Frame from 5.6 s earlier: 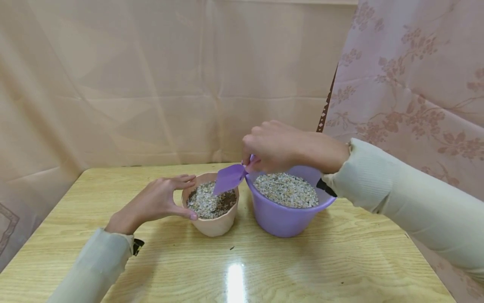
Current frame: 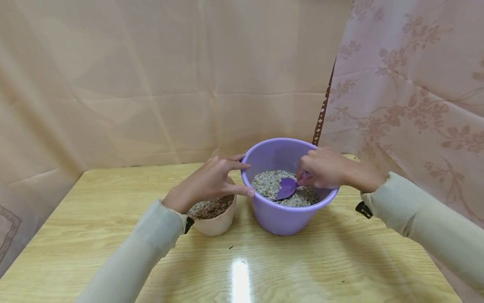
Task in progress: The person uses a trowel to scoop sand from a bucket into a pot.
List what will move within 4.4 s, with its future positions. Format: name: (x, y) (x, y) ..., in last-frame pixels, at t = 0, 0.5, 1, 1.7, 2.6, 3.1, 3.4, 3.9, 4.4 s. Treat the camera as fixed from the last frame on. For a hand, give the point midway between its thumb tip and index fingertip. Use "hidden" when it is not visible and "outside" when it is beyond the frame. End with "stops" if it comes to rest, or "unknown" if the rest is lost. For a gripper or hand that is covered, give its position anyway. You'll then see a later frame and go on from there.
right hand: (301, 185) (297, 185) (294, 185) (292, 185) (289, 185) (290, 185) (292, 183) (295, 181) (297, 181)

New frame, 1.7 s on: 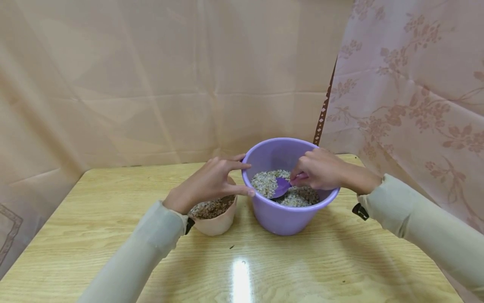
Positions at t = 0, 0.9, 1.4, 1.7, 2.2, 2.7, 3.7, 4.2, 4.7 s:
purple plastic trowel: (287, 184) (284, 185) (285, 184) (285, 183) (287, 182) (289, 181) (293, 180) stops
right hand: (293, 185) (290, 185) (291, 184) (293, 182) (295, 181) (298, 181) (304, 179) stops

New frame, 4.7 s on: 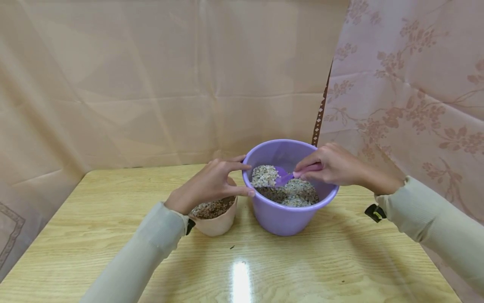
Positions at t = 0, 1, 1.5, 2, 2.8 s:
purple plastic trowel: (286, 176) (289, 172) (291, 167) (288, 164) (275, 164)
left hand: (253, 181) (253, 178) (252, 178) (249, 177) (227, 190)
right hand: (298, 176) (305, 173) (307, 168) (304, 166) (291, 165)

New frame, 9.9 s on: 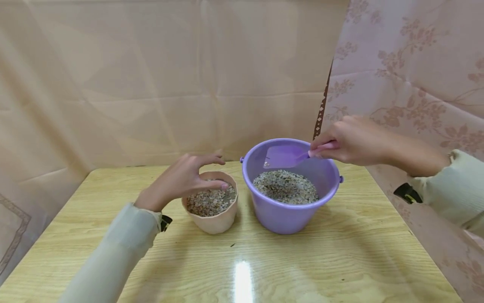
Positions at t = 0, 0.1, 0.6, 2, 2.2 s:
purple plastic trowel: (296, 155) (299, 157) (302, 165) (313, 177) (314, 178)
left hand: (228, 176) (232, 174) (250, 176) (255, 181) (254, 181)
right hand: (313, 156) (314, 158) (316, 167) (325, 175) (325, 175)

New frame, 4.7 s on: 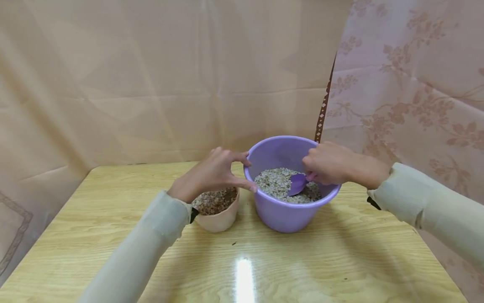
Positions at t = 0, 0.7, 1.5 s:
purple plastic trowel: (302, 181) (298, 180) (291, 183)
right hand: (314, 178) (311, 178) (300, 183)

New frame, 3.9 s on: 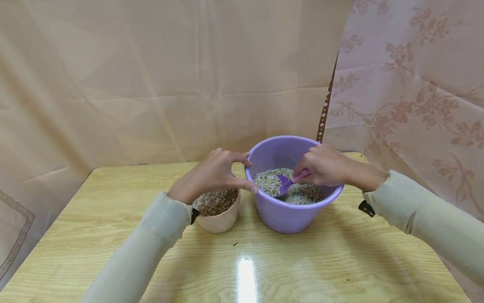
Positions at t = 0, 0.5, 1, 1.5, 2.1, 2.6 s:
right hand: (296, 182) (296, 180) (296, 180) (297, 177) (299, 176) (301, 174)

